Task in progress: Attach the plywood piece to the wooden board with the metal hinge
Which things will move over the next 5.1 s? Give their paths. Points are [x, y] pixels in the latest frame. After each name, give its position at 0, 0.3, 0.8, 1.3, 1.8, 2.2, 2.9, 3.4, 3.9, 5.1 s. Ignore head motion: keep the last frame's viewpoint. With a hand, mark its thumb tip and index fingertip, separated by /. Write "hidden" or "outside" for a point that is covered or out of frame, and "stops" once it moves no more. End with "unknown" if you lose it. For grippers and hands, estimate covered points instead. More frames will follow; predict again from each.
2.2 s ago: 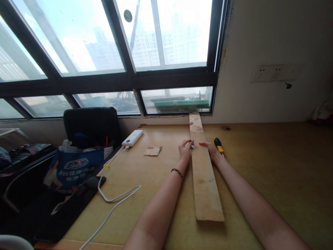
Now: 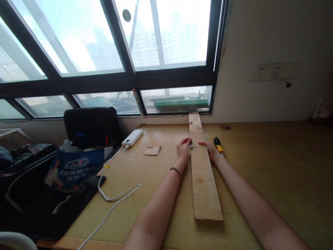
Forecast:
long wooden board: [202, 169] [202, 169] [202, 169] [201, 169] [199, 169] [199, 169] [201, 179] stops
small metal hinge: [191, 144] [190, 146] [190, 147] [190, 145] [188, 144] [190, 143] [190, 156] [196, 162] [198, 162] [193, 161]
left hand: [191, 139]/[190, 139] [188, 138]/[188, 138] [187, 145]/[187, 145] [193, 147]/[193, 146] [192, 146]/[192, 145] [193, 146]/[192, 145] [197, 165]/[197, 163] [202, 172]/[205, 172] [203, 171]/[202, 170] [200, 169]/[199, 167]
right hand: [199, 144]/[193, 145] [199, 144]/[193, 145] [198, 144]/[192, 146] [198, 144]/[193, 146] [197, 144]/[192, 146] [197, 144]/[192, 146] [194, 158]/[192, 160] [199, 165]/[198, 166] [198, 163]/[198, 166] [196, 165]/[198, 168]

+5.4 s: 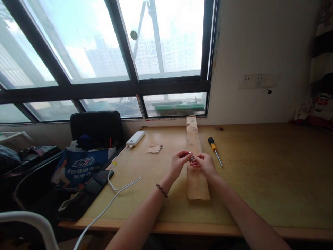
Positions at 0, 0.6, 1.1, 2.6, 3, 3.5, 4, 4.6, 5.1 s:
small metal hinge: [191, 157] [188, 160] [188, 160] [190, 155] [191, 152] [190, 152] [191, 153] [156, 145] [156, 149]
left hand: [191, 155]/[191, 155] [165, 151]/[165, 152] [163, 153]/[162, 148] [169, 146]/[168, 149] [192, 154]/[193, 156] [193, 156]/[195, 160] [190, 153]/[192, 157] [157, 145]/[157, 145] [154, 149]/[154, 148]
right hand: [192, 156]/[194, 158] [192, 157]/[194, 159] [192, 157]/[194, 159] [194, 154]/[195, 157] [192, 156]/[193, 155] [194, 159]/[189, 153] [193, 155]/[191, 155] [194, 155]/[193, 156] [194, 154]/[194, 156]

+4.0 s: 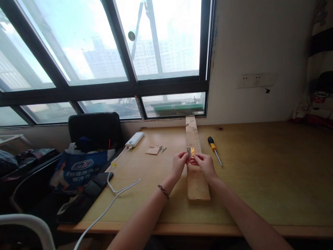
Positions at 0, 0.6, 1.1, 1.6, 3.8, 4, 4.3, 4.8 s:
long wooden board: [196, 164] [196, 164] [196, 164] [196, 164] hidden [168, 157] stops
small metal hinge: [190, 153] [156, 146] [156, 150] stops
yellow and black screwdriver: [213, 147] [213, 147] [213, 147] [213, 147] [215, 145] [215, 146] [206, 145] [189, 150]
left hand: [190, 154]/[192, 157] [157, 146]/[157, 146] [154, 149]/[153, 149] [151, 151]/[149, 150] unknown
right hand: [193, 155]/[191, 155] [194, 155]/[193, 156] [193, 154]/[194, 156] [196, 153]/[196, 154] [209, 150]/[209, 147] [218, 154]/[221, 152] [214, 150]/[212, 152] [224, 143]/[221, 146]

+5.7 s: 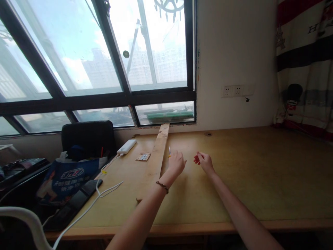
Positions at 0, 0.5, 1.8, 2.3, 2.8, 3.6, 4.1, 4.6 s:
left hand: [187, 159]/[183, 155] [204, 155]/[207, 160] unknown
right hand: [198, 151]/[195, 158] [203, 154]/[200, 165] [199, 152]/[195, 160] [199, 152]/[195, 162] [200, 153]/[198, 164] stops

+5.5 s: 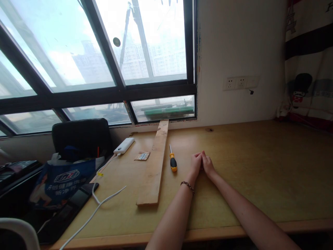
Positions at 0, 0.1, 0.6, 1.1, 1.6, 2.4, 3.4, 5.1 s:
long wooden board: [156, 162] [156, 162] [156, 162] [156, 162] [156, 162] [156, 162] [156, 162] [167, 166]
yellow and black screwdriver: [173, 160] [173, 160] [173, 160] [171, 156] [183, 155] [237, 150] [237, 152] [239, 158]
left hand: [204, 153]/[204, 159] [204, 154]/[204, 159] [204, 153]/[204, 160] [175, 154]/[173, 151] [185, 155]/[184, 149] [202, 161]/[206, 160] [201, 160]/[204, 160] unknown
right hand: [202, 151]/[200, 163] [203, 151]/[200, 163] [203, 151]/[199, 162] [202, 152]/[197, 160] [198, 153]/[196, 159] [234, 151]/[237, 152] [238, 155]/[241, 154] [173, 170]/[173, 165]

